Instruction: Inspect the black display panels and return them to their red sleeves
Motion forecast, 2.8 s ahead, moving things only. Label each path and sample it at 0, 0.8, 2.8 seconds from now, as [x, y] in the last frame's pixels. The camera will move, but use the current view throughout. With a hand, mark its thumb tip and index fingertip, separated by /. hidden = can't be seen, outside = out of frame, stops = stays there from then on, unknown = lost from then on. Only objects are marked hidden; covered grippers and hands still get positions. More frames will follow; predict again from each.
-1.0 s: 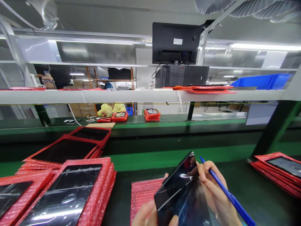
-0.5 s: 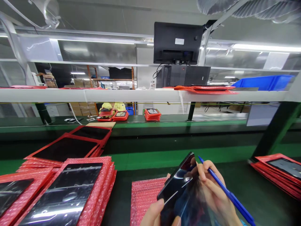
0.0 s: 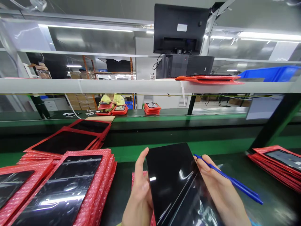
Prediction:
black display panel with clear film: [178, 187] [170, 194] [189, 192]
blue pen: [230, 180] [220, 173] [234, 175]
right hand: [201, 166]/[204, 158] [194, 164]/[196, 157] [202, 160]/[206, 153]

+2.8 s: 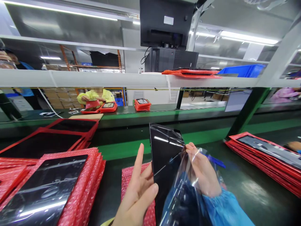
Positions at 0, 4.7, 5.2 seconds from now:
black display panel with clear film: [173, 179] outside outside
black display panel with clear film: hidden [146, 207] [148, 197]
blue pen: [212, 159] [182, 221] [187, 205]
left hand: [156, 180]/[141, 144] outside/[123, 211] [143, 198]/[140, 189]
right hand: [186, 149]/[190, 143] [163, 224]/outside unknown

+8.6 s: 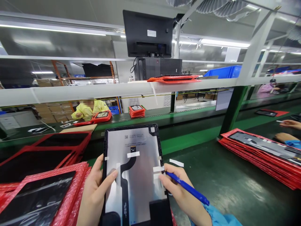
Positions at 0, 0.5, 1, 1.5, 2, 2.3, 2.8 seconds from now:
black display panel with clear film: [135, 177] [137, 176] [131, 171] [130, 172] [132, 178] [139, 179] [140, 178]
blue pen: [187, 187] [187, 182] [186, 176] [191, 181] [151, 204] [149, 211] [148, 210]
left hand: [119, 166]/[106, 151] [123, 168]/[110, 151] [117, 163]/[113, 151] [119, 160]/[116, 150] [122, 163]/[121, 155] [129, 164]/[130, 154] [130, 162]/[130, 152]
right hand: [158, 173]/[161, 185] [158, 163]/[169, 178] [164, 159]/[161, 149] [170, 158]/[163, 154] [142, 224]/[136, 224] [144, 218]/outside [147, 216]/[140, 224]

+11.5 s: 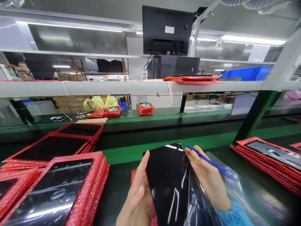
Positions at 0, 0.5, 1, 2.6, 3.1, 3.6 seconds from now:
black display panel with clear film: [172, 187] [172, 191] [167, 195] [154, 205] [156, 212] outside
red bubble-wrap sleeve: [151, 217] [151, 217] [151, 217] [151, 217] outside hidden
blue pen: [209, 161] [206, 160] [202, 159] [192, 182] [189, 222] outside
left hand: [143, 182]/[149, 152] [145, 175]/[149, 152] [146, 167]/[146, 148] [139, 198]/[130, 183] [140, 203]/[142, 205] [87, 208]/[93, 191]
right hand: [194, 157]/[196, 147] [190, 159]/[192, 150] [188, 157]/[190, 148] [182, 179]/[180, 173] unknown

